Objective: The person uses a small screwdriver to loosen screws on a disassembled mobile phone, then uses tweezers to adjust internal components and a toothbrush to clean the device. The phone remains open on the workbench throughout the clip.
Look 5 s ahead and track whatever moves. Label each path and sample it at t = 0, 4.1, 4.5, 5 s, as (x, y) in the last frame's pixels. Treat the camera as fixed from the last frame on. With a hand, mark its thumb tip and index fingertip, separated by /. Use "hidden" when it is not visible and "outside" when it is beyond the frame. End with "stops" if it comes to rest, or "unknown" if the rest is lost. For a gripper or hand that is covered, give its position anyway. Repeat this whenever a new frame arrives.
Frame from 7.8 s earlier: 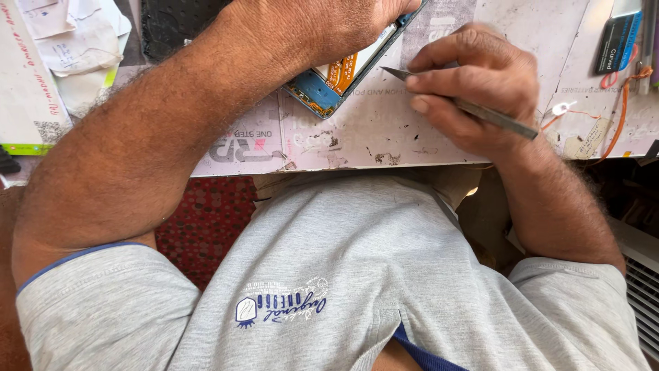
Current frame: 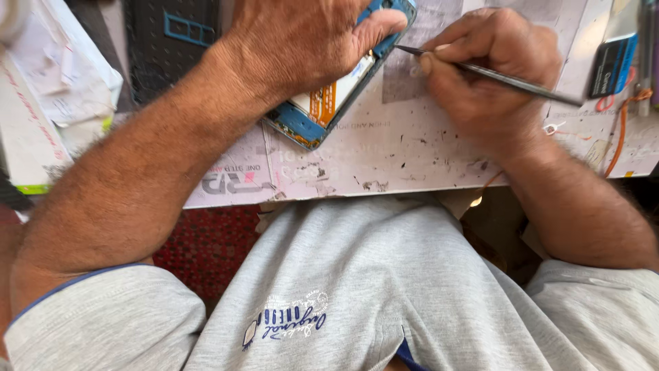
slim pointed metal tool: (489, 74) (475, 90) (489, 77) (497, 72)
left hand: (396, 29)/(352, 14) (394, 23)/(353, 10) (394, 25)/(365, 3) (392, 25)/outside
right hand: (422, 50)/(452, 60) (423, 61)/(443, 73) (437, 47)/(461, 58) (440, 36)/(458, 49)

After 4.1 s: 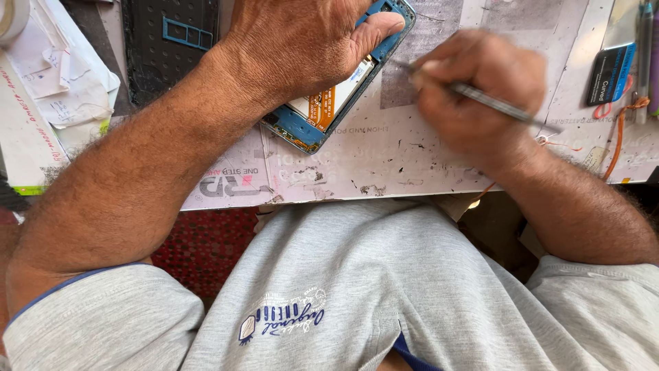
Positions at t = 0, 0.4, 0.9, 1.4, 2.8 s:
slim pointed metal tool: (476, 94) (489, 82) (497, 76) (472, 85) (499, 70)
left hand: (395, 28)/(354, 15) (395, 30)/(367, 8) (393, 30)/(372, 4) stops
right hand: (424, 66)/(444, 77) (438, 52)/(461, 63) (440, 41)/(458, 54) (440, 46)/(455, 58) (457, 29)/(472, 44)

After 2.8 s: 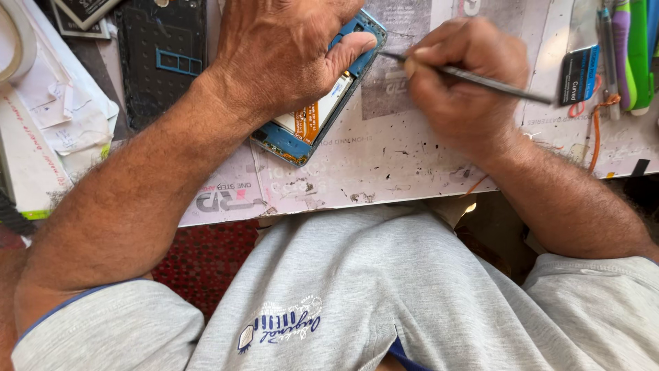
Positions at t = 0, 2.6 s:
left hand: (367, 45)/(348, 24) (357, 89)/(355, 13)
right hand: (425, 42)/(438, 54) (422, 56)/(440, 66)

